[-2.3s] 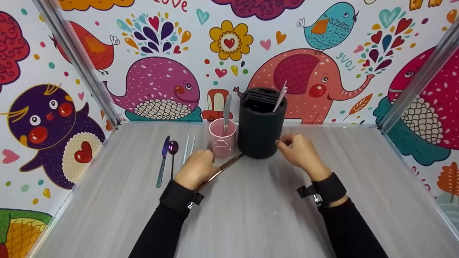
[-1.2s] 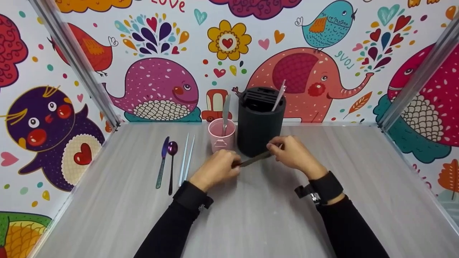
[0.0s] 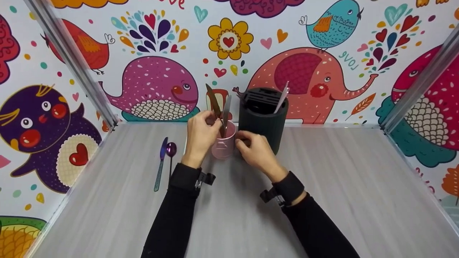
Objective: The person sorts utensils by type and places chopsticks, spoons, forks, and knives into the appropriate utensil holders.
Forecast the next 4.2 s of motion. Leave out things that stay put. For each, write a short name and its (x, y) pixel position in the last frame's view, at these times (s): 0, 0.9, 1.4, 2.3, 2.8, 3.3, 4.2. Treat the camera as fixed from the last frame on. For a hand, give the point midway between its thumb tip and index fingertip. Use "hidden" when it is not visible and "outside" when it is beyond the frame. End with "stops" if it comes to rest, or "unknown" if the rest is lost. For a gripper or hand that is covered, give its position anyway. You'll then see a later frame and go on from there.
copper table knife: (217, 113) (223, 124) (220, 124) (222, 119) stops
light blue chopstick: (189, 169) (189, 169) (189, 169) (189, 169) (189, 169) (189, 169) (194, 161)
left hand: (219, 121) (224, 136) (221, 135) (219, 127) (203, 129) (190, 161) (188, 163)
right hand: (235, 141) (232, 146) (233, 148) (236, 150) (258, 149) (261, 165) (284, 144)

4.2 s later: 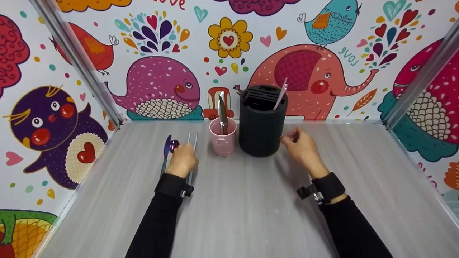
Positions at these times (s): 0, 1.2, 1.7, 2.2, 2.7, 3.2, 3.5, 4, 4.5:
light blue chopstick: (194, 155) (195, 98) (245, 85) (267, 88) (271, 96) (276, 101) stops
left hand: (191, 160) (203, 121) (250, 98) (270, 95) (271, 106) (271, 114) (272, 113) (260, 119) (210, 140)
right hand: (285, 140) (276, 127) stops

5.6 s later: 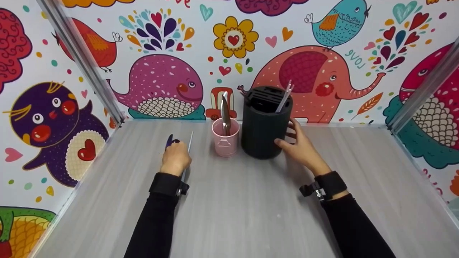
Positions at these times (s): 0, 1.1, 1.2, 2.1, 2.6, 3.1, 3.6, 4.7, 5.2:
light blue chopstick: (188, 153) (197, 120) (197, 109) (258, 77) (273, 84) (277, 98) (279, 103) stops
left hand: (184, 158) (197, 134) (199, 129) (264, 89) (274, 95) (276, 107) (275, 115) (211, 128) (173, 161)

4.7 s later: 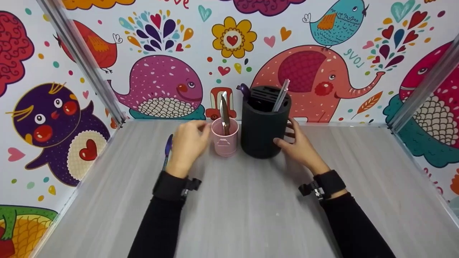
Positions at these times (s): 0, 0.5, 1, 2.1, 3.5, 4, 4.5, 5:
purple spoon: (175, 164) (175, 164) (177, 163) (198, 135) (247, 90) (245, 98) (247, 100) (249, 97)
left hand: (210, 128) (173, 160) (175, 164) (197, 137) (248, 92) (247, 104) (246, 104) (244, 108)

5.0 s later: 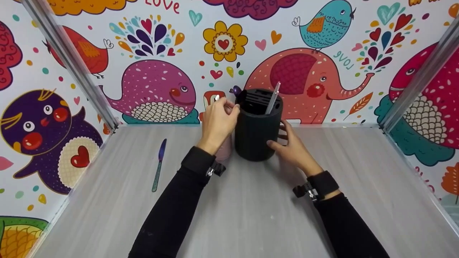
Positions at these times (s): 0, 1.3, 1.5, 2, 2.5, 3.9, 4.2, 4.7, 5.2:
iridescent blue table knife: (159, 165) (156, 164) (157, 163) (159, 162) (173, 159) (193, 103) (193, 110) (201, 124) (204, 124)
left hand: (236, 111) (157, 169) (157, 168) (157, 169) (173, 164) (217, 111) (209, 118) (214, 134) (213, 137)
right hand: (274, 132) (274, 132) (274, 132) (274, 132) (274, 139) (231, 142) (226, 146) (228, 148) (229, 149)

